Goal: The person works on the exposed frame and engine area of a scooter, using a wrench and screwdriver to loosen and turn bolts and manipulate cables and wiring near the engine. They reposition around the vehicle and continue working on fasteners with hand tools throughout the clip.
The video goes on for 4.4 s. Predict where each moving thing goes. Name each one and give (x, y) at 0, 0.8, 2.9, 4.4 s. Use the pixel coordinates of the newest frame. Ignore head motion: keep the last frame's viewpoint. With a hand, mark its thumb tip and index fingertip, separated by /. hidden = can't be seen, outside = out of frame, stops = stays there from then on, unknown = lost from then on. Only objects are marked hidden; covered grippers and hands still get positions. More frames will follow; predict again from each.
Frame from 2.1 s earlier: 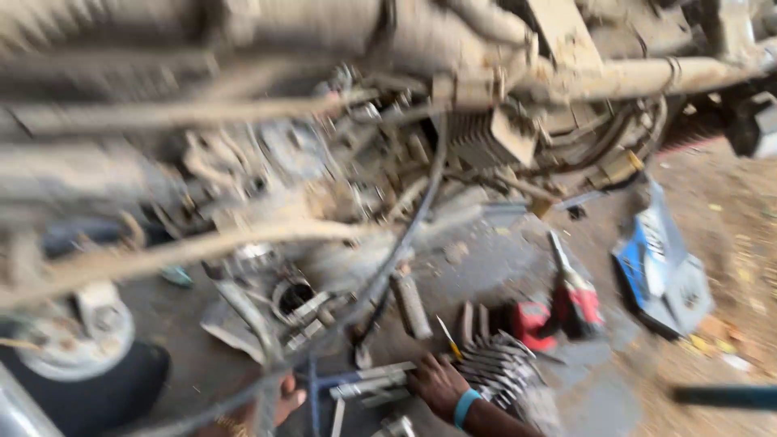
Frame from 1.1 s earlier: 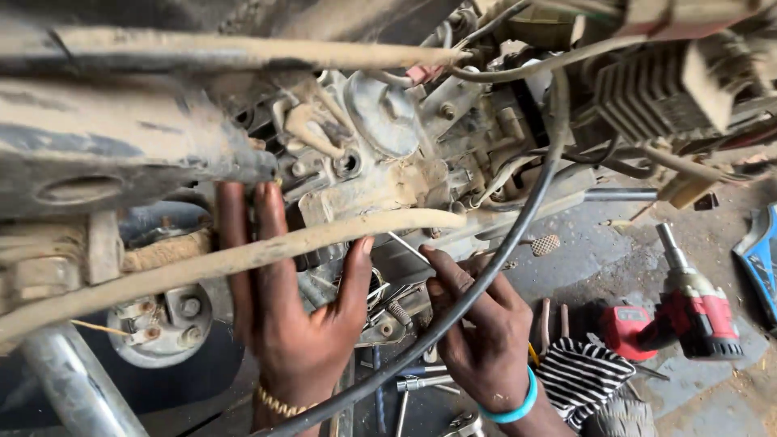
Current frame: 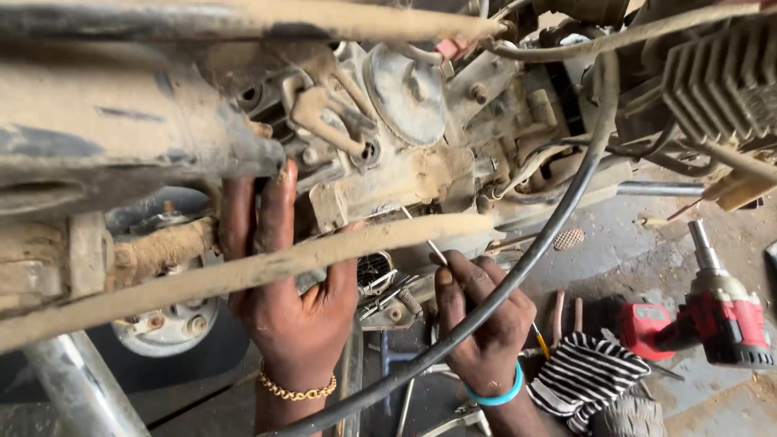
small flat silver wrench: (429, 242) (392, 230) hidden hidden
left hand: (354, 230)/(289, 181) (349, 214)/(302, 182) (299, 313)/(311, 301) unknown
right hand: (444, 276)/(448, 258) (405, 250)/(390, 307) (602, 178)/(597, 150) (492, 152)/(487, 153)

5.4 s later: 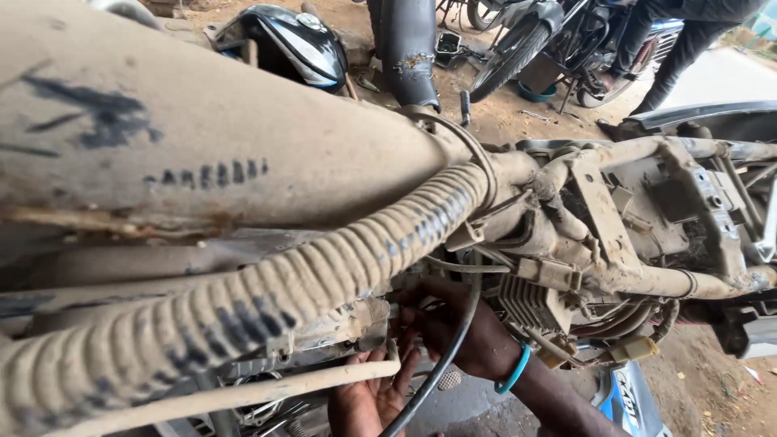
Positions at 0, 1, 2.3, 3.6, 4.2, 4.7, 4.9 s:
small flat silver wrench: hidden hidden hidden (388, 388) (371, 390) hidden hidden
small metal chain tensioner: hidden hidden (403, 330) (348, 394) (362, 402) (373, 407) (372, 414)
left hand: (354, 351)/(374, 346) (346, 342)/(376, 346) (344, 344)/(378, 337) (346, 374)/(320, 340) (340, 383)/(311, 344) (363, 409)/(356, 394) (367, 417)/(349, 382)
right hand: (407, 315)/(399, 304) (401, 320)/(393, 295) (422, 334)/(414, 312) (429, 395)/(414, 375) (407, 407)/(391, 384) (396, 415)/(381, 393) (392, 424)/(375, 401)

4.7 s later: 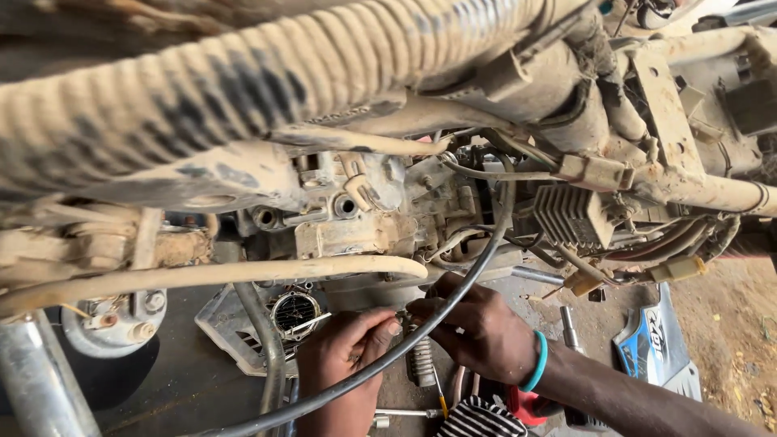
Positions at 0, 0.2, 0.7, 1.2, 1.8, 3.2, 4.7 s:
small metal chain tensioner: (404, 322) (404, 328) (395, 322) hidden hidden (425, 223) (427, 224)
left hand: (395, 322)/(388, 309) (399, 330)/(381, 298) (394, 350)/(381, 312) (421, 325)/(402, 295) (430, 243)/(437, 245) (430, 236)/(435, 242) (404, 264)/(413, 268)
right hand: (427, 331)/(414, 309) (422, 338)/(407, 316) (424, 337)/(408, 319) (476, 282)/(461, 260) (478, 271)/(467, 230) (446, 236)/(436, 209) (436, 219)/(436, 218)

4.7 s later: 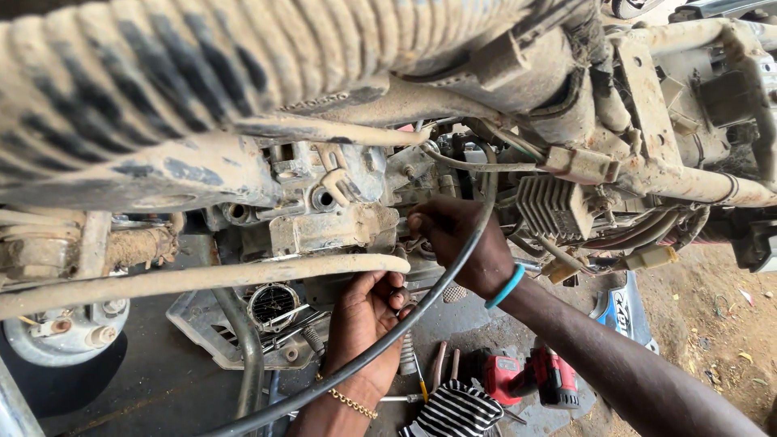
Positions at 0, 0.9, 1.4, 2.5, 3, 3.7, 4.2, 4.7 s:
black and white striped cloth: (455, 410) (455, 410) (455, 410) (455, 410) (455, 410) (464, 413) (515, 405) (515, 405)
left hand: (381, 267)/(390, 272) (389, 258)/(387, 257) (394, 236)/(386, 255) (398, 232)/(383, 233) (401, 240)/(390, 243) (405, 250)/(400, 250) (398, 255)/(401, 255) (404, 262)/(411, 262)
right hand: (415, 221)/(414, 220) (402, 219)/(413, 227) (419, 242)/(413, 222) (409, 218)/(417, 218) (409, 229)/(413, 224) outside/(449, 421) unknown

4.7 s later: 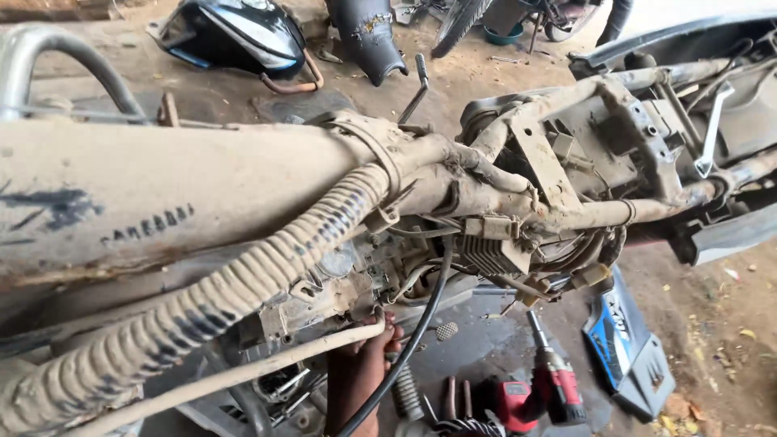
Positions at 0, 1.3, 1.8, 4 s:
left hand: (388, 325)/(394, 322) (405, 313)/(410, 315) (392, 314)/(394, 311) (395, 302)/(392, 305)

